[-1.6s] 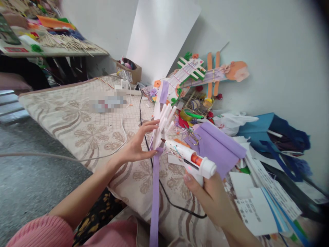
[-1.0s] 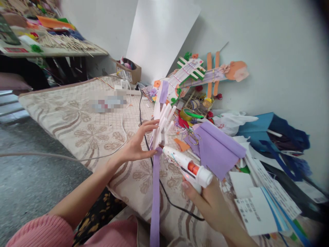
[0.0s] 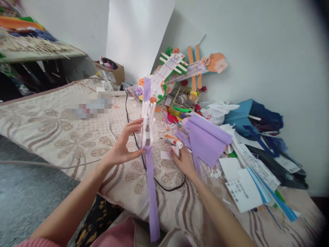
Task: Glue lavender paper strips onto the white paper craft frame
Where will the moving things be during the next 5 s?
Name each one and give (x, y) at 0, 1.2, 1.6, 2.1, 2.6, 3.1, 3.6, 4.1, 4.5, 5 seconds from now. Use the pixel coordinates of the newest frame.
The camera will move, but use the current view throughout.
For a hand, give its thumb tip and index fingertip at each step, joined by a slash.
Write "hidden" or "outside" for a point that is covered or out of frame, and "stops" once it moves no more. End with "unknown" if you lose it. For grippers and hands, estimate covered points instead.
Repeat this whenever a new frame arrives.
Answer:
long lavender paper strip: (152, 193) (173, 197) (224, 165) (220, 164) (222, 123) (222, 110) (223, 109) (220, 104) (180, 80) (167, 77)
right hand: (172, 152)/(172, 147) (170, 162)/(164, 160) (163, 151)/(162, 151) (156, 143)/(155, 145) (153, 138)/(153, 141) (153, 137)/(153, 141) (153, 136)/(154, 139) (153, 136)/(153, 140) (157, 138)/(156, 133) (150, 146)/(154, 139)

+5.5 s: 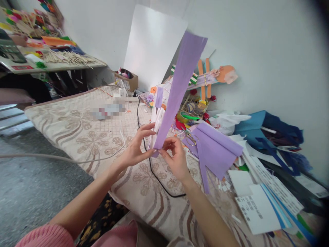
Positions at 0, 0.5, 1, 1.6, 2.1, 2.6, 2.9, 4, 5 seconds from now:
white paper craft frame: (157, 120) (157, 120) (157, 120) (156, 119) (156, 118) (155, 118) (154, 118) (153, 116) (151, 116)
long lavender paper strip: (179, 89) (178, 90) (179, 88) (171, 93) (165, 105) (165, 107) (164, 106) (164, 99) (160, 104)
left hand: (156, 151)/(156, 134) (155, 151)/(154, 133) (156, 151)/(154, 132) (154, 146)/(152, 129) (153, 143)/(152, 128) (153, 144)/(151, 128) (153, 144)/(151, 127) (149, 141)/(153, 140) (151, 143)/(154, 141)
right hand: (159, 150)/(165, 143) (159, 148)/(166, 142) (161, 146)/(165, 142) (159, 147)/(164, 143) (162, 144)/(164, 141) (164, 149)/(159, 145) (163, 150)/(158, 143) (161, 148)/(158, 139) (159, 148)/(156, 140)

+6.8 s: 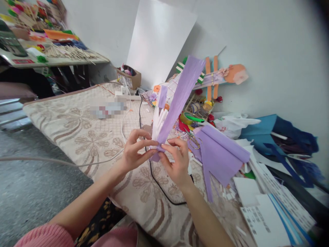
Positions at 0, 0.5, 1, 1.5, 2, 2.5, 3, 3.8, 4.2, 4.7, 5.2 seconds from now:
long lavender paper strip: (179, 99) (179, 100) (176, 98) (175, 98) (176, 99) (174, 104) (177, 106) (178, 104) (176, 103) stops
small white foam rectangle: hidden hidden hidden hidden hidden (179, 168) (174, 165) (163, 159) (160, 156) (158, 152) (159, 151)
left hand: (156, 149)/(157, 144) (157, 149)/(159, 142) (156, 148)/(157, 146) (157, 149)/(157, 146) (155, 151)/(158, 145) (156, 152)/(150, 127) (158, 152)/(153, 128) (157, 154)/(153, 123) (158, 167)/(154, 121) (159, 157)/(155, 120) (159, 156)/(153, 119)
right hand: (162, 152)/(162, 146) (162, 153)/(162, 146) (164, 152)/(163, 149) (166, 152)/(161, 149) (161, 154)/(164, 144) (205, 144)/(202, 146) (178, 172)/(170, 162) (168, 160)/(164, 154) (167, 158)/(159, 152) (163, 157)/(159, 151) (163, 158)/(161, 152)

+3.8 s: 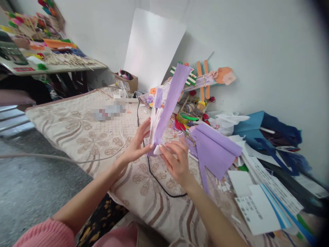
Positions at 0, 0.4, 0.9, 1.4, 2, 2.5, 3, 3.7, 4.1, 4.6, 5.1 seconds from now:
long lavender paper strip: (171, 103) (169, 102) (169, 101) (168, 100) (167, 99) (167, 100) (167, 99) stops
small white foam rectangle: (159, 150) (156, 148) (154, 145) (155, 144) (161, 145) (161, 144) (161, 145) (160, 145) (162, 145) (168, 142) (158, 145)
left hand: (154, 148)/(149, 121) (155, 160)/(151, 119) (156, 152)/(151, 118) (156, 151)/(150, 117) (156, 151)/(149, 116) (155, 150)/(148, 116) (152, 156)/(147, 116) (155, 150)/(147, 115) (149, 159)/(145, 115) (156, 152)/(146, 115) (156, 154)/(146, 116)
right hand: (164, 154)/(159, 146) (163, 152)/(156, 146) (160, 152)/(155, 145) (159, 152)/(157, 145) (159, 145)/(162, 141) (159, 144)/(163, 143) (158, 146)/(165, 149) (159, 145)/(164, 149) (163, 144)/(166, 140) (166, 150)/(166, 133) (163, 153)/(157, 143)

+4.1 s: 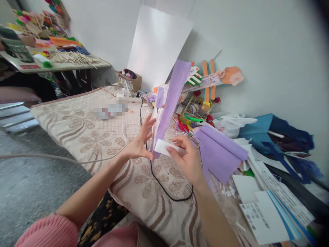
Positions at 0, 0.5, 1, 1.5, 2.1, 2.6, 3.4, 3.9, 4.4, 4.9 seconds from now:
white paper craft frame: (156, 120) (156, 119) (156, 118) (156, 118) (155, 119) (156, 119) (156, 120) (157, 117) (157, 110) (163, 102)
long lavender paper strip: (172, 100) (170, 101) (170, 98) (171, 99) (171, 99) (171, 99) (173, 101) (169, 99) (178, 106) (181, 146)
small white foam rectangle: (167, 148) (174, 145) (163, 148) (162, 145) (160, 151) (159, 148) (173, 161) (170, 170) (168, 167) (168, 167)
left hand: (153, 161)/(149, 115) (159, 154)/(150, 116) (159, 157)/(150, 116) (160, 156)/(150, 116) (154, 163)/(150, 117) (158, 155)/(150, 116) (157, 155)/(149, 115) (158, 153)/(148, 113) (159, 156)/(150, 115) (160, 155)/(158, 123)
right hand: (167, 146)/(171, 142) (170, 154)/(171, 135) (167, 156)/(161, 146) (168, 151)/(160, 144) (170, 157)/(163, 148) (168, 155)/(162, 147) (173, 166)/(180, 152) (170, 175)/(171, 164) (171, 155)/(167, 157) (170, 149)/(170, 149)

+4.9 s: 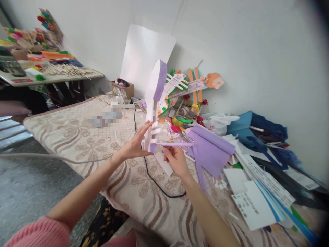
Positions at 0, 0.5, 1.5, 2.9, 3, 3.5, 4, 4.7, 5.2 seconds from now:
white paper craft frame: (153, 106) (158, 103) (171, 117) (154, 110) stops
long lavender paper strip: (172, 145) (169, 182) (150, 173) (155, 181) (152, 182) (151, 179) (147, 170) (147, 170) (147, 167)
left hand: (154, 155)/(150, 125) (151, 152)/(152, 142) (153, 156)/(155, 136) (151, 152)/(152, 122) (151, 152)/(152, 122) (149, 148)/(152, 123) stops
right hand: (163, 149)/(163, 148) (159, 151)/(156, 146) (160, 147)/(157, 144) (155, 164)/(151, 164) (154, 167)/(150, 166) (154, 167)/(148, 167) (168, 171)/(165, 167) (176, 157)/(175, 156) (173, 160)/(175, 163)

